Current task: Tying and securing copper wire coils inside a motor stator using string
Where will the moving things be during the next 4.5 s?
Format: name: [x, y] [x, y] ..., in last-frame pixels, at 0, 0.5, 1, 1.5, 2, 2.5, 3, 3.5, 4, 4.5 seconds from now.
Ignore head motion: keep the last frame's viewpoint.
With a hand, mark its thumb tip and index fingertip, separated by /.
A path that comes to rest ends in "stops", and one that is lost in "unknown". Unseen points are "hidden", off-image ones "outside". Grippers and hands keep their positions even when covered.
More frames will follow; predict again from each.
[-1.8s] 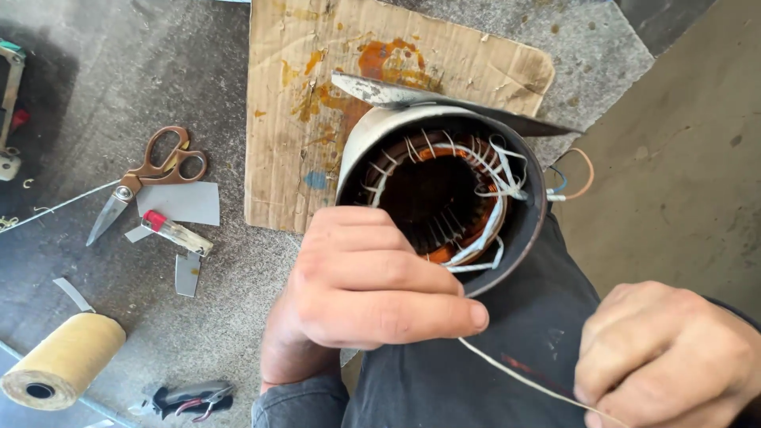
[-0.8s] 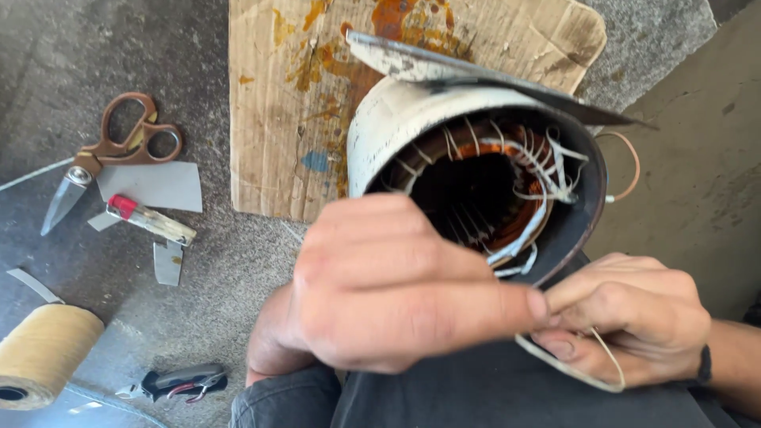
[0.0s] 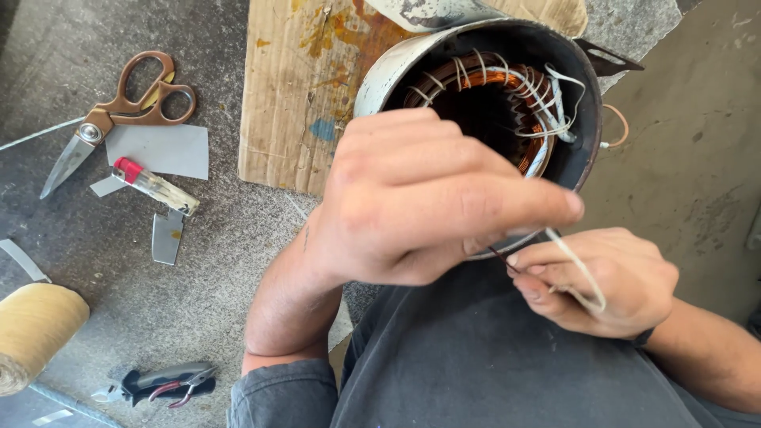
motor stator with copper coils in white housing: [478, 107] [482, 127] [489, 141] [485, 129] [473, 110] [489, 167] [516, 182] [478, 149] [472, 145] [469, 133]
white lacing string: [579, 266] [460, 215] [461, 175] [480, 168] [481, 196] [551, 374] [519, 236] [684, 236] outside [669, 292]
thin reddish wire needle: [504, 260] [487, 255] [494, 270] [489, 250] [496, 226] [507, 191] [524, 136] outside hidden hidden
left hand: [518, 216]/[575, 206] [409, 270]/[380, 295] [400, 159]/[386, 218] [408, 132]/[402, 203] [415, 208]/[418, 280] [500, 418]/[519, 374] [501, 308]/[534, 288] [497, 221]/[457, 219] [469, 218]/[446, 215] [462, 220]/[436, 200]
right hand: [521, 282]/[524, 268] [491, 290]/[517, 279] [517, 282]/[515, 267] [499, 263]/[507, 248] [484, 261]/[488, 249] [458, 165]/[481, 141] [574, 32]/[570, 54] unknown

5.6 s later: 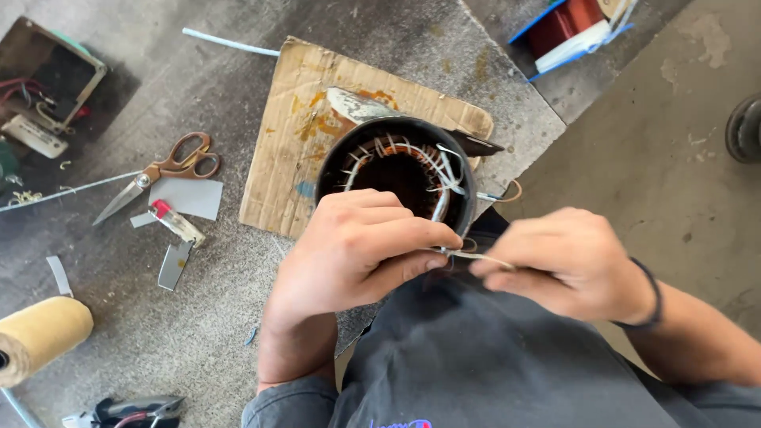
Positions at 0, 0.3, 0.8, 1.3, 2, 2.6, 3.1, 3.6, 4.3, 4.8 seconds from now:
motor stator with copper coils in white housing: [396, 170] [392, 184] [378, 160] [390, 162] [390, 182] [387, 189] [375, 184] [392, 203] [390, 193] [394, 196]
white lacing string: [478, 257] [463, 263] [448, 239] [438, 248] [424, 286] [426, 288] [419, 302] [409, 238] [449, 258] [439, 242]
thin reddish wire needle: [462, 252] [439, 273] [436, 264] hidden hidden hidden hidden [392, 189] [442, 209] [485, 227]
left hand: [447, 256]/[455, 238] [395, 224]/[412, 229] [397, 193]/[424, 201] [398, 181]/[400, 196] [392, 251]/[414, 247] [392, 269]/[412, 259] [387, 278]/[415, 270] [406, 284]/[445, 262] [416, 248]/[405, 251] [431, 259]/[436, 252]
right hand: [489, 282]/[480, 273] [489, 306]/[490, 285] [473, 267]/[476, 265] [452, 302]/[451, 274] [429, 279]/[429, 270] [428, 291]/[429, 276] [421, 229]/[410, 218] [384, 154]/[399, 151] [508, 167]/[473, 161] [581, 179]/[556, 170]

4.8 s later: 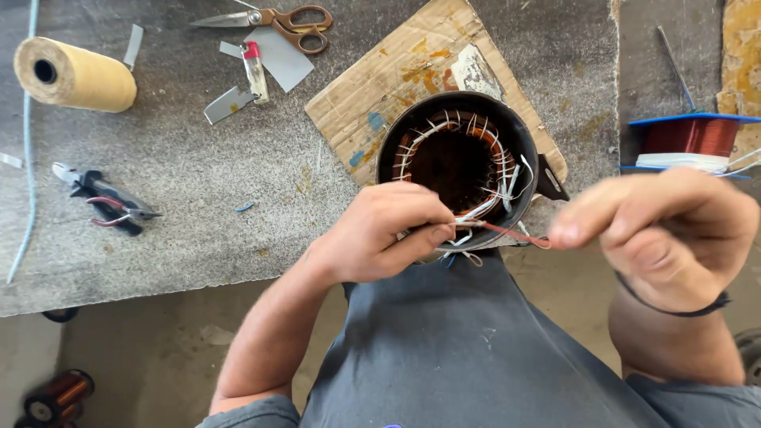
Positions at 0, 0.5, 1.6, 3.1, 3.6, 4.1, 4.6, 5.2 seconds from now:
motor stator with copper coils in white housing: [458, 164] [452, 156] [425, 163] [458, 158] [453, 149] [442, 156] [448, 162] [463, 167]
white lacing string: [470, 224] [474, 238] [474, 224] [419, 202] [424, 196] [442, 212] [503, 209] [445, 256]
thin reddish wire needle: [517, 235] hidden [445, 257] [439, 236] [454, 224] [474, 209] [500, 187] [478, 308]
left hand: [451, 234]/[455, 234] [468, 240]/[471, 233] [437, 219]/[448, 213] [413, 223]/[427, 235] [420, 229]/[438, 225] [431, 244]/[450, 248] [443, 235]/[453, 235] [445, 250]/[447, 250]
right hand: [633, 243]/[612, 227] [470, 243]/[475, 228] [502, 241]/[497, 240] [444, 265]/[444, 263] [432, 265]/[445, 239] [449, 174]/[458, 188] [507, 157]/[509, 159] [525, 355]/[510, 324]

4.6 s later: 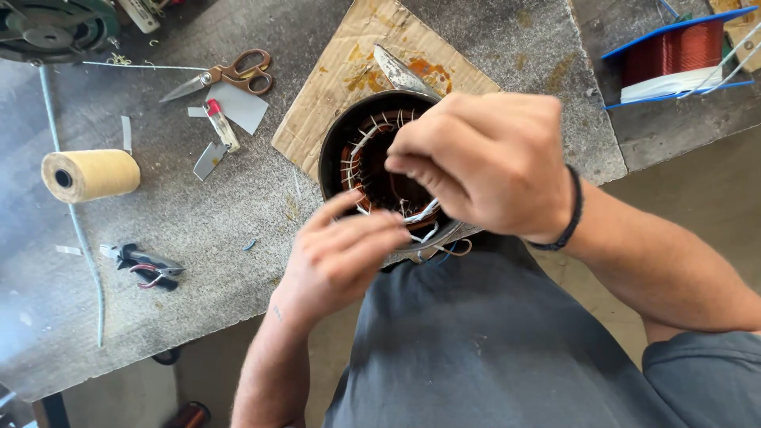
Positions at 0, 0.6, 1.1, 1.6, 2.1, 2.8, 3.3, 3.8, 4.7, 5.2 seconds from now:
motor stator with copper coils in white housing: [380, 164] [396, 165] [389, 165] [382, 166] [384, 175] [389, 176] [387, 173] [384, 183] [354, 150] [338, 138]
white lacing string: [402, 209] [404, 255] [410, 246] [404, 228] [401, 242] [476, 208] [426, 171] [448, 190] [387, 177] [374, 191]
thin reddish wire needle: [394, 188] [429, 305] [425, 275] [422, 251] [424, 314] hidden hidden hidden hidden hidden
left hand: [393, 236]/[405, 234] [401, 250]/[407, 249] [406, 231]/[408, 231] [395, 211]/[395, 208] [390, 270]/[399, 264] [391, 275]/[396, 270] [397, 270]/[400, 267] [389, 257]/[346, 246] [365, 208]/[296, 143] [365, 183]/[346, 143]
right hand: [386, 159]/[398, 157] [474, 347]/[468, 314] [417, 244]/[417, 231] [412, 241]/[415, 237] [410, 282]/[419, 277] [478, 222]/[480, 218] [427, 166]/[442, 156] [462, 216]/[475, 193] [359, 161]/[391, 172] [372, 170]/[414, 173]

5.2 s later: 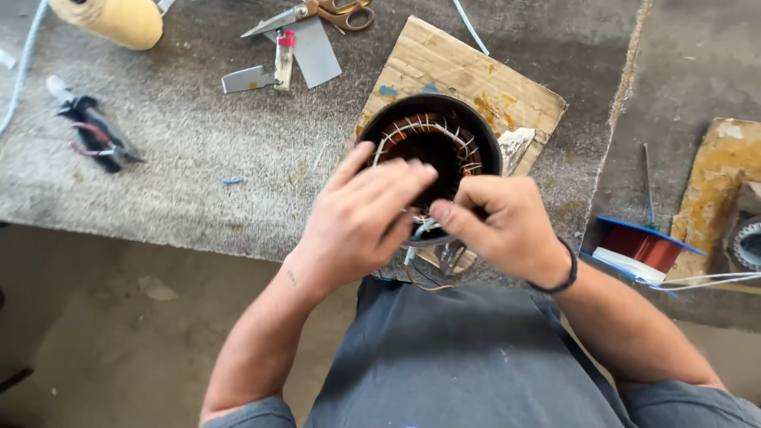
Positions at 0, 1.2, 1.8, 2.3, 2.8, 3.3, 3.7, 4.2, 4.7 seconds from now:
motor stator with copper coils in white housing: [430, 160] [414, 142] [413, 142] [417, 148] [417, 151] [417, 151] [425, 152] [426, 159] [420, 153]
white lacing string: [423, 218] hidden hidden hidden hidden hidden [462, 220] [466, 265] [457, 248]
left hand: [417, 206]/[429, 166] [469, 181]/[438, 205] [465, 188]/[434, 209] [458, 190]/[423, 211] [458, 220]/[417, 234] [471, 238]/[440, 238] [409, 200]/[413, 210] [429, 228]/[424, 213] [428, 231]/[425, 211]
right hand: [436, 201]/[463, 224] [453, 164]/[444, 83] [444, 158]/[442, 85] [445, 160]/[448, 95] [419, 181]/[423, 151] [442, 216]/[456, 215] [424, 201]/[438, 207] [445, 254]/[450, 253] [470, 223]/[455, 218]

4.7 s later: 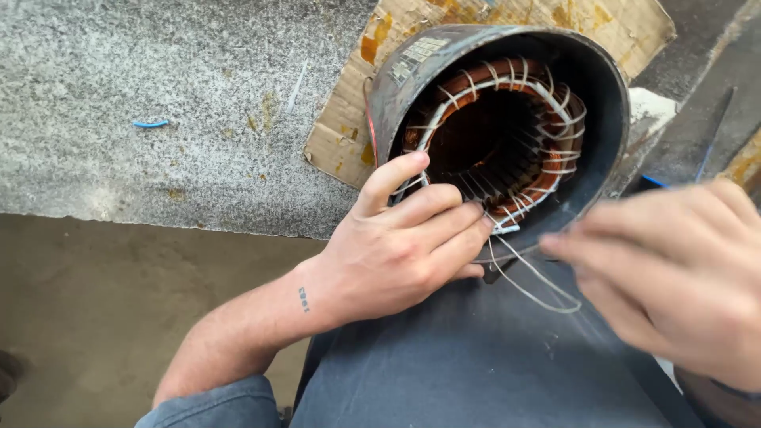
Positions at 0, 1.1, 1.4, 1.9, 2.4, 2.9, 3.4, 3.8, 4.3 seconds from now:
motor stator with copper coils in white housing: [497, 133] [513, 141] [518, 146] [526, 144] [549, 135] [521, 134] [546, 147] [552, 145] [500, 115]
white lacing string: [541, 291] [506, 271] [529, 255] [551, 251] [547, 251] [543, 251] [540, 251] [579, 252] [591, 258]
left hand: [495, 256]/[485, 218] [500, 267]/[496, 225] [501, 269]/[499, 227] [506, 272]/[500, 229] [539, 268]/[503, 244] [518, 255]/[492, 239] [529, 262]/[538, 226] [561, 234]/[513, 248] [601, 215]/[539, 233]
right hand: [563, 254]/[534, 237] [509, 218]/[520, 218] [659, 368]/[629, 357] [574, 267]/[552, 288] [456, 147]/[486, 206] [509, 205]/[537, 238] [560, 284]/[592, 302] [620, 180]/[606, 147] [548, 162]/[591, 15]

